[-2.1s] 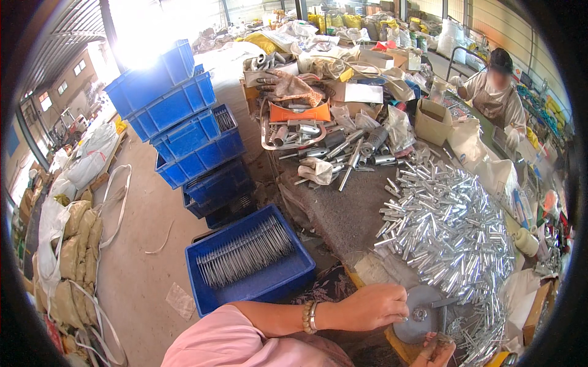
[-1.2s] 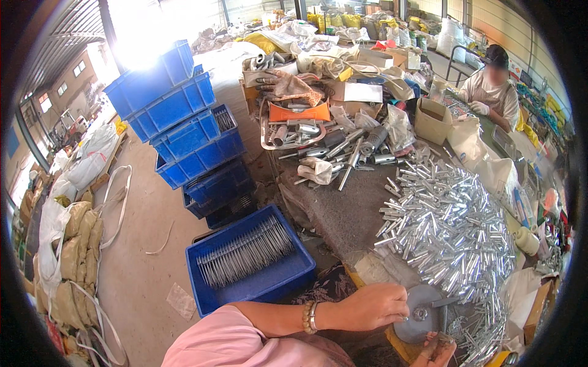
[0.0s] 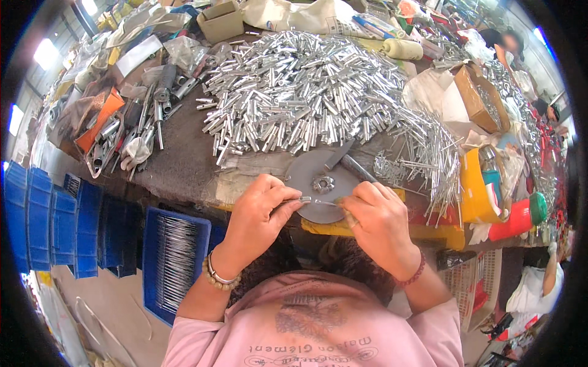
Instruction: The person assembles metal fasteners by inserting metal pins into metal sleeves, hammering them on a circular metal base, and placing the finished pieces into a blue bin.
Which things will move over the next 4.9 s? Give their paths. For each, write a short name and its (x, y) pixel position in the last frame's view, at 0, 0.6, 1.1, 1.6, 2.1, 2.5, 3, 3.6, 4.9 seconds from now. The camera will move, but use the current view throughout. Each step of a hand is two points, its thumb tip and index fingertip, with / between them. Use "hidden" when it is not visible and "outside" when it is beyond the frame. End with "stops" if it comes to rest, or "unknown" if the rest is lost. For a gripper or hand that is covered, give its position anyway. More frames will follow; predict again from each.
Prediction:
thin metal pin: (326, 203) (327, 203) (323, 203) (330, 202) (334, 202) (337, 197) (340, 192) (341, 186) (339, 199)
left hand: (298, 208)/(296, 196) (299, 209)/(297, 196) (294, 208)/(296, 200) (292, 208)/(295, 199) (296, 207)/(299, 198) (312, 205)/(314, 202) (320, 194)/(309, 192) (325, 191)/(314, 187) (314, 203)/(306, 198)
right hand: (350, 213)/(345, 207) (347, 211)/(345, 205) (345, 208)/(340, 205) (364, 196)/(361, 190) (418, 194)/(417, 188) (417, 190)/(416, 180) (409, 169)/(407, 155) (410, 167)/(405, 158) (405, 179)/(405, 170)

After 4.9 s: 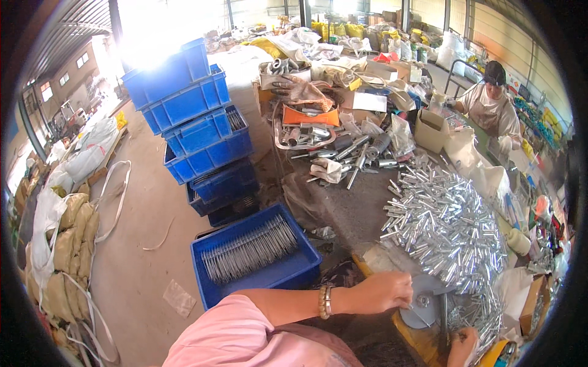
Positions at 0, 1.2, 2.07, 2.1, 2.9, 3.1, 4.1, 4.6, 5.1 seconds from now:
hammer with dark handle: (444, 317) (444, 317) (444, 317) (444, 317) (444, 317) (444, 317) (444, 317) (444, 317) (442, 302)
left hand: (404, 308)/(403, 301) (404, 309)/(403, 302) (393, 301)/(401, 298) (393, 301)/(401, 297) (404, 308)/(402, 302) (405, 308)/(401, 303) (405, 309)/(403, 301) (403, 308)/(402, 300) (398, 302)/(401, 300)
right hand: (454, 336)/(459, 330) (456, 334)/(463, 330) (451, 345)/(457, 338) (451, 344)/(456, 337) (455, 341)/(463, 331) (462, 338)/(473, 329) (418, 314)/(422, 312) (415, 315)/(419, 313) (430, 324)/(441, 310)

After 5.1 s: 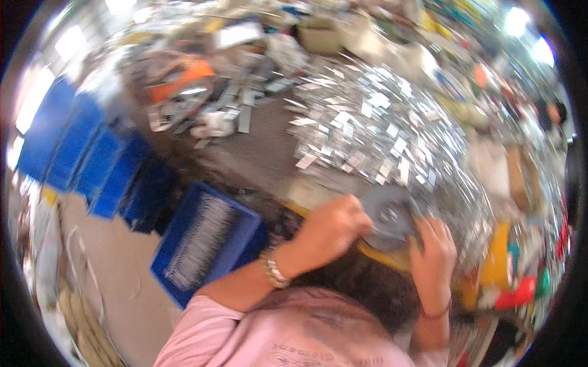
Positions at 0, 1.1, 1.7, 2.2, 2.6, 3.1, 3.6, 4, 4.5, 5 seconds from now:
hammer with dark handle: (414, 213) (407, 237) (410, 243) (400, 242) (402, 236) (413, 226) (413, 226) (413, 226) (412, 224) (405, 236)
left hand: (363, 231)/(364, 227) (360, 233)/(367, 225) (361, 233)/(368, 225) (360, 232)/(367, 224) (359, 234)/(368, 225) (359, 234)/(375, 228) (353, 229)/(370, 225) (370, 233)/(382, 226) (370, 232)/(380, 223) (359, 233)/(365, 223)
right hand: (412, 239)/(417, 220) (416, 266)/(415, 255) (413, 269)/(409, 248) (406, 273)/(402, 255) (410, 264)/(404, 244) (408, 251)/(408, 235) (405, 250)/(405, 244) (414, 252)/(415, 247) (420, 241)/(422, 223) (410, 254)/(410, 235)

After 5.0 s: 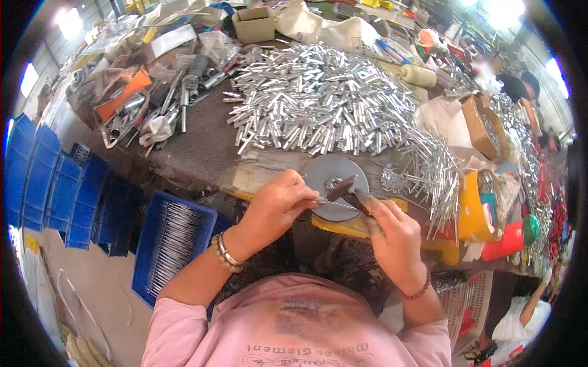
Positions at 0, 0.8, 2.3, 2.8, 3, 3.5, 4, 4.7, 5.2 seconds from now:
hammer with dark handle: (354, 200) (367, 191) (350, 195) (361, 189) (367, 190) (362, 186) stops
silver metal sleeve: (321, 200) (323, 203) (199, 210) hidden hidden hidden hidden hidden hidden
thin metal pin: (341, 205) (347, 205) (217, 235) hidden hidden hidden hidden hidden hidden
silver metal sleeve: hidden hidden hidden hidden hidden (249, 147) (277, 166) hidden hidden
left hand: (313, 208)/(316, 197) (314, 208)/(317, 199) (205, 219)/(192, 208) (172, 225)/(163, 226) (169, 222)/(159, 224) (243, 155)/(240, 134) (274, 169)/(279, 152) (334, 197)/(324, 192) (340, 203)/(336, 196)
right hand: (371, 220)/(364, 200) (371, 209)/(370, 183) (368, 216)/(368, 199) (371, 216)/(372, 197) (375, 221)/(375, 204) (351, 231)/(354, 218) (414, 205)/(413, 203) (390, 209)/(387, 197) (369, 212)/(367, 203)

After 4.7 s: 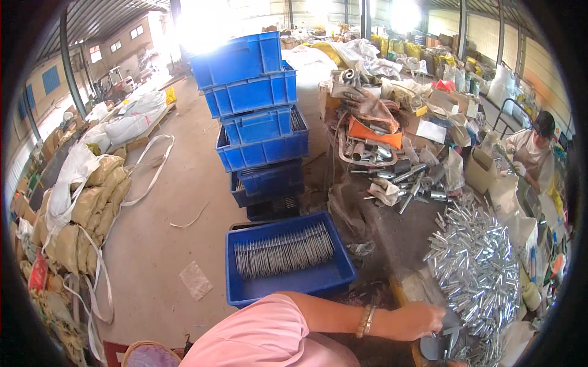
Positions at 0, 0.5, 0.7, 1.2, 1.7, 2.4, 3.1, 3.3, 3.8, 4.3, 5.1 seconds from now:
left hand: (427, 337)/(426, 330) (424, 344)/(428, 338) (423, 336)/(423, 330) (417, 335)/(424, 332) (415, 337)/(424, 334) (414, 332)/(420, 330) (422, 341)/(421, 336) stops
right hand: outside/(448, 363) (432, 363)/(436, 357) (428, 361)/(432, 357) (426, 362)/(430, 357) (423, 360)/(426, 356) outside (437, 356)/(443, 354) (425, 355)/(433, 351) (427, 355)/(434, 352) (422, 353)/(430, 351) (431, 351)/(437, 345)

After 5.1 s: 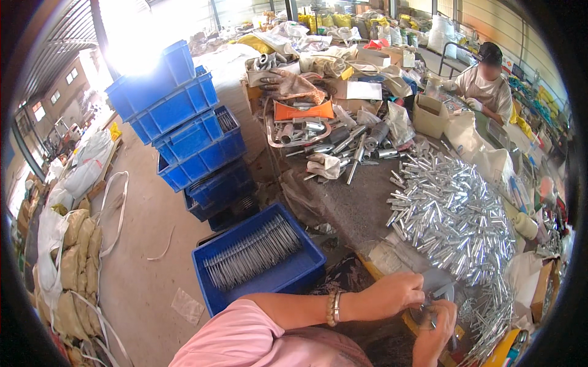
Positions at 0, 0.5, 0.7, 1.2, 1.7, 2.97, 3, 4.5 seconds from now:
hammer with dark handle: (449, 295) (449, 295) (449, 295) (445, 310) (442, 310) (447, 310) stops
silver metal sleeve: hidden (415, 302) (415, 303) (415, 305) (414, 303) (381, 277) (371, 270) hidden
thin metal pin: hidden hidden hidden (427, 320) (426, 317) (370, 308) (362, 300) hidden
left hand: (415, 308)/(415, 301) (405, 303)/(412, 298) (407, 304)/(417, 299) (406, 304)/(417, 298) (404, 303)/(417, 297) (375, 292)/(376, 265) (367, 284)/(367, 258) (376, 217)/(388, 195)
right hand: (429, 314)/(433, 307) (427, 311)/(429, 305) (425, 313)/(426, 309) (441, 332)/(453, 313) (437, 333)/(445, 315) (408, 337)/(417, 325) (421, 336)/(429, 323) (407, 342)/(413, 334)

